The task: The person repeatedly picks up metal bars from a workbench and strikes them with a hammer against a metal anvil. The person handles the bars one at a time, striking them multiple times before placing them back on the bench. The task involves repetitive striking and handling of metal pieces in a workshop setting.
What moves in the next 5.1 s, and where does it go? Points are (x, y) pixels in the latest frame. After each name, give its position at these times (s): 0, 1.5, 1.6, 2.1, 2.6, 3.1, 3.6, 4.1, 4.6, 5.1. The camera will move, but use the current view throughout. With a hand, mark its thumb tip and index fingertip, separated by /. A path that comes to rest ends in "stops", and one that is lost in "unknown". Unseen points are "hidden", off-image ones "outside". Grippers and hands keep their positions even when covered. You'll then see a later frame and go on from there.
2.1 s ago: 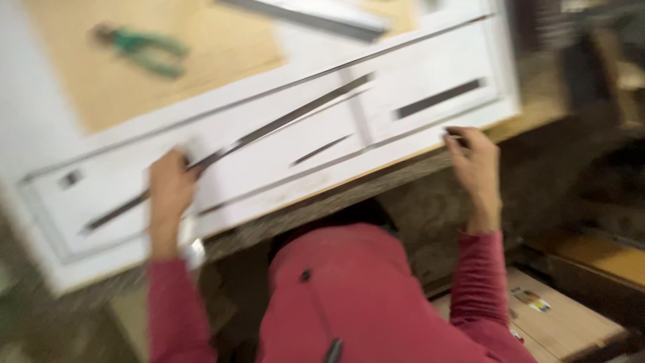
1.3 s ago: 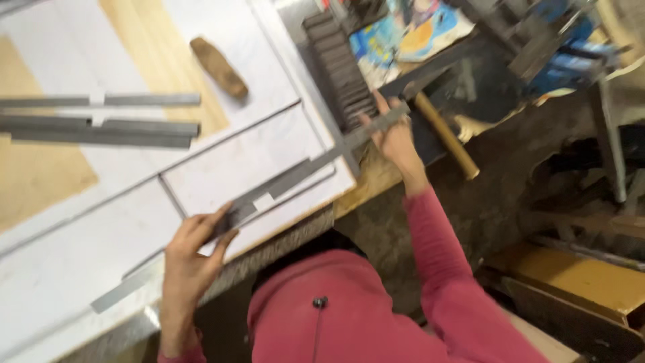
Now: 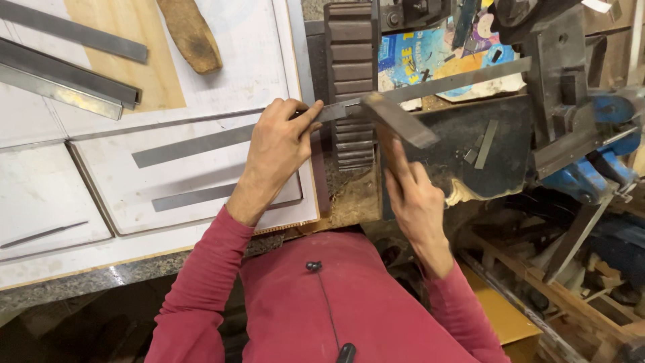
wooden-handled hammer: (391, 146) (379, 153) (367, 152) (378, 150) (387, 169) (395, 173) (407, 182) stops
long notched steel bar: (343, 109) (334, 113) (329, 111) (328, 116) (335, 113) (49, 230) outside stops
long notched steel bar: hidden hidden hidden hidden hidden hidden outside outside outside (176, 269)
left hand: (316, 124)/(321, 103) (315, 127)/(320, 105) (314, 128)/(320, 106) (308, 131)/(313, 107) (304, 131)/(306, 108) (17, 262)/outside outside unknown
right hand: (389, 174)/(402, 141) (373, 183)/(386, 150) (368, 184)/(379, 151) (378, 174)/(389, 141) (388, 192)/(401, 162) (389, 190)/(397, 161) (283, 176)/(304, 155) (224, 255)/(234, 230) (68, 274)/(47, 257) (313, 255)/(318, 225)

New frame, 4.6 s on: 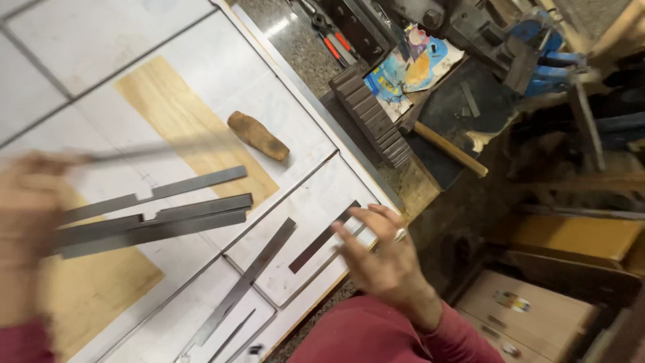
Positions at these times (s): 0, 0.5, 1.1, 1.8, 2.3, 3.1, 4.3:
wooden-handled hammer: (441, 143) (441, 143) (435, 150) (422, 133) (405, 145) (405, 143) (416, 142)
long notched steel bar: (86, 159) (390, 193) (405, 130) (383, 141) (372, 150) (371, 147) (380, 140)
left hand: (82, 216)/(111, 191) (339, 210)/(338, 182) (367, 168)/(355, 158) (361, 163)/(352, 154) stops
right hand: (333, 250)/(334, 224) (430, 183)/(420, 162) (455, 158)/(439, 141) (439, 157)/(436, 133) (427, 165)/(421, 141) (427, 168)/(420, 145) (434, 165)/(428, 140)

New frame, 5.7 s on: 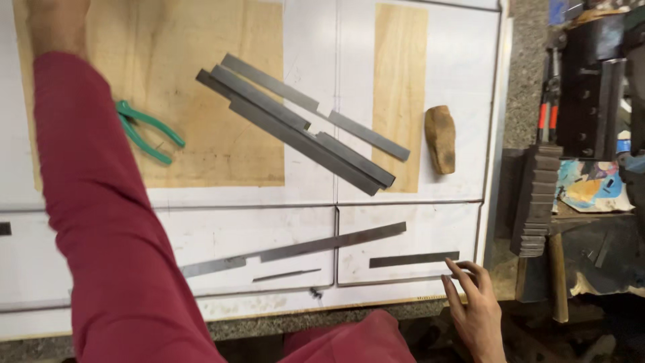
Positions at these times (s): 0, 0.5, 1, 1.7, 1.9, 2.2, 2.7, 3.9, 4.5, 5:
wooden-handled hammer: (557, 267) (557, 267) (557, 267) (601, 271) (593, 255) (584, 246) (563, 242) (582, 249) (570, 248) (572, 271)
short notched steel bar: (300, 123) (299, 120) (365, 173) (531, 211) (530, 212) (527, 209) (517, 207) (516, 202) (514, 199) (413, 182)
dark shiny notched steel bar: (321, 111) (314, 102) (276, 130) stops
right hand: (444, 279)/(447, 257) (474, 292)/(478, 271) (550, 285)/(579, 265) (591, 287)/(615, 264) (580, 276)/(608, 255) (572, 267)/(601, 247) (556, 265)/(578, 241) (569, 271)/(595, 248) (559, 267)/(581, 244) (562, 285)/(576, 260)

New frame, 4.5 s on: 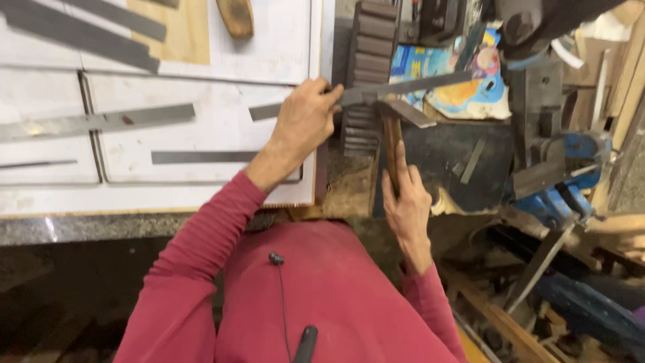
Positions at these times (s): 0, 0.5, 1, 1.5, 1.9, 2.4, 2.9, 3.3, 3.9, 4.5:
wooden-handled hammer: (392, 146) (405, 179) (386, 184) (382, 184) (402, 187) (418, 184) (393, 159) (393, 143) (384, 140) (381, 142)
short notched steel bar: (361, 95) (205, 50) outside stops
short notched steel bar: outside outside outside outside outside (318, 101) (358, 102) stops
left hand: (334, 105)/(339, 87) (199, 96)/(179, 71) (7, 11)/outside outside outside (297, 115)/(297, 93) (341, 112)/(344, 91) stops
right hand: (386, 172)/(403, 140) (393, 196)/(414, 169) (376, 202)/(399, 173) (369, 203)/(395, 175) (390, 204)/(417, 179) (404, 207)/(432, 178) (385, 185)/(408, 155) (383, 171)/(403, 141) (374, 170)/(394, 138) (370, 170)/(390, 138)

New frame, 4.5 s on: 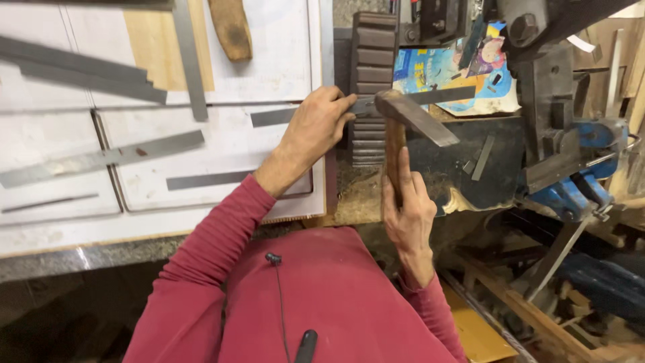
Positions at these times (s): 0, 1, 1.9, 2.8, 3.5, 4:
wooden-handled hammer: (395, 148) (390, 143) (393, 170) (390, 182) (410, 183) (395, 149)
short notched steel bar: (364, 106) (361, 102) (174, 42) (143, 12) stops
short notched steel bar: (22, 50) (22, 50) (22, 50) outside (351, 101) (357, 107)
left hand: (351, 114)/(353, 96) (347, 118)/(351, 99) (162, 61)/(138, 37) outside (337, 120)/(339, 97) (343, 119)/(344, 97)
right hand: (386, 176)/(405, 144) (387, 171)/(405, 139) (385, 197)/(405, 168) (380, 207)/(402, 177) (398, 207)/(423, 178) (387, 176)/(407, 146)

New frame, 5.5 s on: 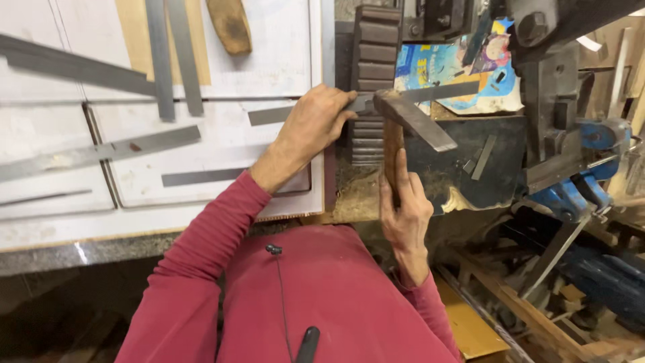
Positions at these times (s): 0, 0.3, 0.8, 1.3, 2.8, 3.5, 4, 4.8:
wooden-handled hammer: (393, 148) (395, 153) (393, 155) (396, 145) (401, 182) (412, 180) (404, 151) (394, 145)
short notched steel bar: (365, 103) (364, 105) (366, 99) (365, 93) outside stops
short notched steel bar: (25, 48) (25, 48) (25, 48) (25, 48) outside (367, 105) (372, 103) (364, 102)
left hand: (354, 116)/(355, 95) (351, 115)/(352, 95) (351, 111)/(352, 89) (351, 109)/(351, 88) outside (349, 116)/(354, 94) (351, 114)/(355, 94) (347, 111)/(351, 92)
right hand: (385, 181)/(404, 150) (387, 183)/(405, 153) (389, 184)/(405, 153) (390, 175)/(407, 145) (394, 208)/(415, 180) (404, 202)/(426, 174) (394, 177)/(417, 148) (387, 176)/(408, 144)

